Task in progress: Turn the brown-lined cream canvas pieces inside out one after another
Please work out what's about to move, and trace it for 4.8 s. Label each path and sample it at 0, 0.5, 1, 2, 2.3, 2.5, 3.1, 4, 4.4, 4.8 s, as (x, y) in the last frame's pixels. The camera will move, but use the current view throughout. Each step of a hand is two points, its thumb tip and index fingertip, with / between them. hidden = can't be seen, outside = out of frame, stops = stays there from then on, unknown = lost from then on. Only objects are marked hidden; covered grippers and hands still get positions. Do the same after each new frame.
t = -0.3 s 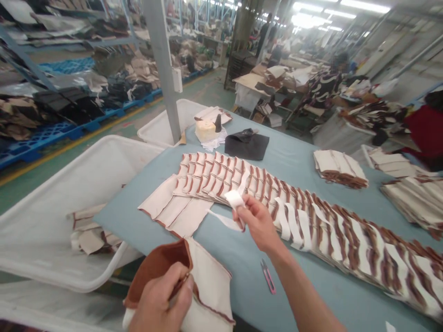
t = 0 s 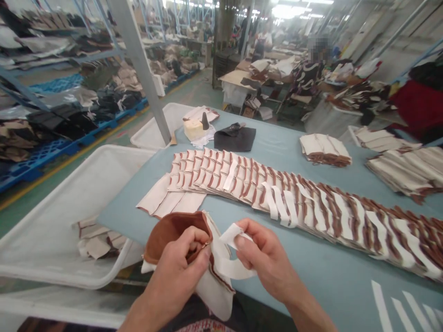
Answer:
brown-lined cream canvas piece: (194, 258) (235, 324) (231, 329) (228, 317) (222, 278) (220, 265) (221, 267) (221, 272) (212, 288) (218, 318)
white fabric strip: (232, 251) (268, 324) (251, 303) (245, 285) (247, 298) (244, 291) (252, 283) (249, 315) (246, 326) outside
left hand: (210, 246)/(210, 251) (244, 278)/(243, 249) (238, 275)/(227, 282) (232, 288)/(215, 301) (232, 266)/(222, 286) (233, 261)/(221, 284) (233, 254)/(215, 277) (223, 271)/(223, 279) (228, 274)/(228, 289) (226, 297)/(234, 309)
right hand: (233, 235)/(232, 244) (262, 283)/(263, 298) (247, 277)/(245, 286) (243, 266)/(240, 275) (244, 278)/(243, 291) (243, 269)/(243, 281) (235, 259)/(240, 270) (228, 269)/(234, 273) (228, 279)/(231, 279) (236, 285)/(232, 252)

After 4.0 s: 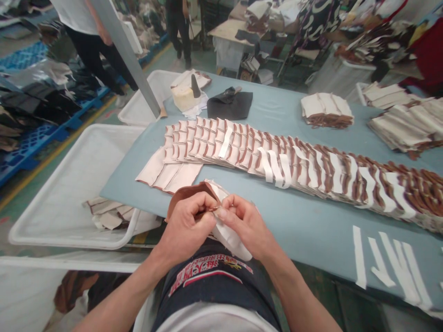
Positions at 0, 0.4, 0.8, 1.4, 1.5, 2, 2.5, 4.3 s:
brown-lined cream canvas piece: (211, 214) (203, 226) (206, 242) (232, 285) (234, 296) (248, 308) (225, 296) hidden
white fabric strip: (232, 235) (230, 240) (233, 253) (246, 304) (248, 312) outside (235, 318) hidden
left hand: (213, 214)/(213, 219) (217, 215)/(217, 226) (213, 227)/(221, 236) (214, 251)/(230, 260) (218, 255)/(234, 271) (222, 261)/(243, 275) (236, 275)/(222, 279) unknown
right hand: (215, 208)/(223, 216) (216, 216)/(222, 221) (222, 219)/(218, 193) (238, 245)/(250, 257) (239, 257)/(255, 267) (242, 276)/(255, 277) (249, 274)/(243, 279) unknown

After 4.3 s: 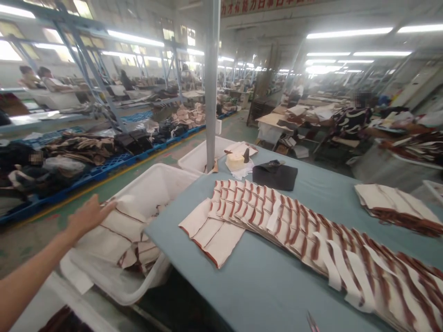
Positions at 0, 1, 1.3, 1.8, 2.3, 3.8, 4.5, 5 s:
brown-lined cream canvas piece: (211, 233) (227, 263) (265, 288) outside outside outside outside outside

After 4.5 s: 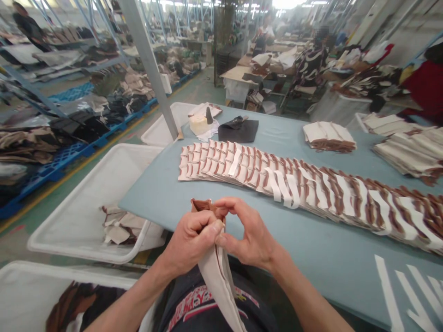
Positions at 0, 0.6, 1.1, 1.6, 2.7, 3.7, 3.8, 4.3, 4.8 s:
brown-lined cream canvas piece: (216, 263) (225, 281) (237, 284) (229, 230) (208, 222) (187, 221) (187, 224) (220, 232) (226, 254)
white fabric strip: (235, 161) (235, 161) (235, 161) (235, 161) (235, 161) (232, 158) (230, 164) (231, 213) (246, 237)
left hand: (222, 224)/(205, 242) (226, 247)/(204, 270) (235, 252)/(218, 272) (232, 213)/(229, 231) (204, 201)/(203, 214) (191, 210)/(190, 212) (200, 204)/(201, 208) (233, 213)/(244, 209) (252, 245)/(257, 244)
right hand: (216, 234)/(217, 216) (223, 254)/(245, 260) (234, 263)/(250, 261) (235, 220)/(236, 220) (227, 229)/(214, 216) (225, 166)/(227, 166) (227, 167)/(224, 169) (251, 240)/(243, 259) (270, 251)/(269, 260)

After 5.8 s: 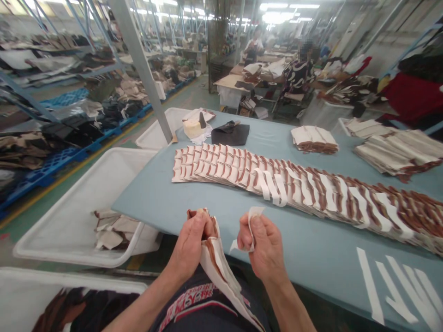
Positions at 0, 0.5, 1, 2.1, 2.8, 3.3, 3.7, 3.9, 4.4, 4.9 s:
brown-lined cream canvas piece: (216, 260) (198, 277) (204, 242) (217, 232) (215, 226) (206, 223) (212, 220) (220, 242) (213, 233) (213, 238)
white fabric strip: (251, 226) (209, 258) (214, 233) (226, 213) (223, 213) (221, 234) (222, 223) (224, 222) (225, 228) (223, 238)
left hand: (202, 210)/(205, 241) (196, 271)/(189, 285) (208, 227)/(211, 244) (218, 210)/(208, 227) (222, 218)/(219, 222) (217, 222)/(220, 226) (223, 215)/(220, 220) (220, 215)/(217, 220) (221, 221)/(220, 223) (216, 223)/(219, 228)
right hand: (252, 216)/(238, 224) (210, 250)/(208, 265) (218, 232)/(222, 244) (226, 215)/(233, 223) (221, 212)/(227, 224) (222, 214)/(223, 229) (230, 208)/(227, 227) (228, 225)/(238, 243) (226, 235)/(237, 254) (244, 225)/(242, 206)

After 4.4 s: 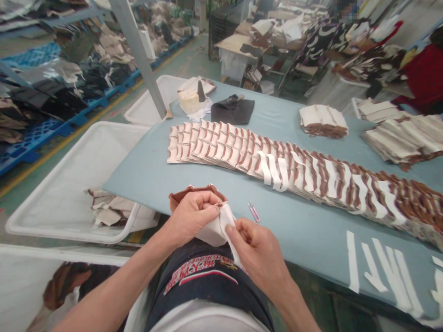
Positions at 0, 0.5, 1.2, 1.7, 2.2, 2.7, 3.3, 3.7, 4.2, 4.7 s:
brown-lined cream canvas piece: (211, 224) (213, 233) (223, 249) (224, 249) (224, 253) (223, 263) (224, 262) (229, 264) (236, 274) (222, 257)
white fabric strip: (230, 231) (230, 245) (216, 273) (225, 270) (219, 269) (215, 278) (227, 291) (227, 296) (229, 304) (196, 260)
left hand: (222, 212)/(220, 213) (216, 216)/(219, 221) (205, 227)/(208, 235) (211, 226)/(218, 228) (209, 229)/(219, 238) (206, 237)/(218, 240) (222, 248)/(205, 254) (238, 254)/(217, 257) (229, 262)/(209, 281) (205, 215)/(183, 228)
right hand: (226, 225)/(237, 245) (250, 220)/(248, 197) (214, 230)/(236, 233) (225, 224)/(237, 233) (223, 235)/(233, 238) (223, 242)/(229, 256) (242, 250)/(240, 258) (242, 253)/(239, 261) (238, 265)/(253, 242) (236, 229)/(259, 225)

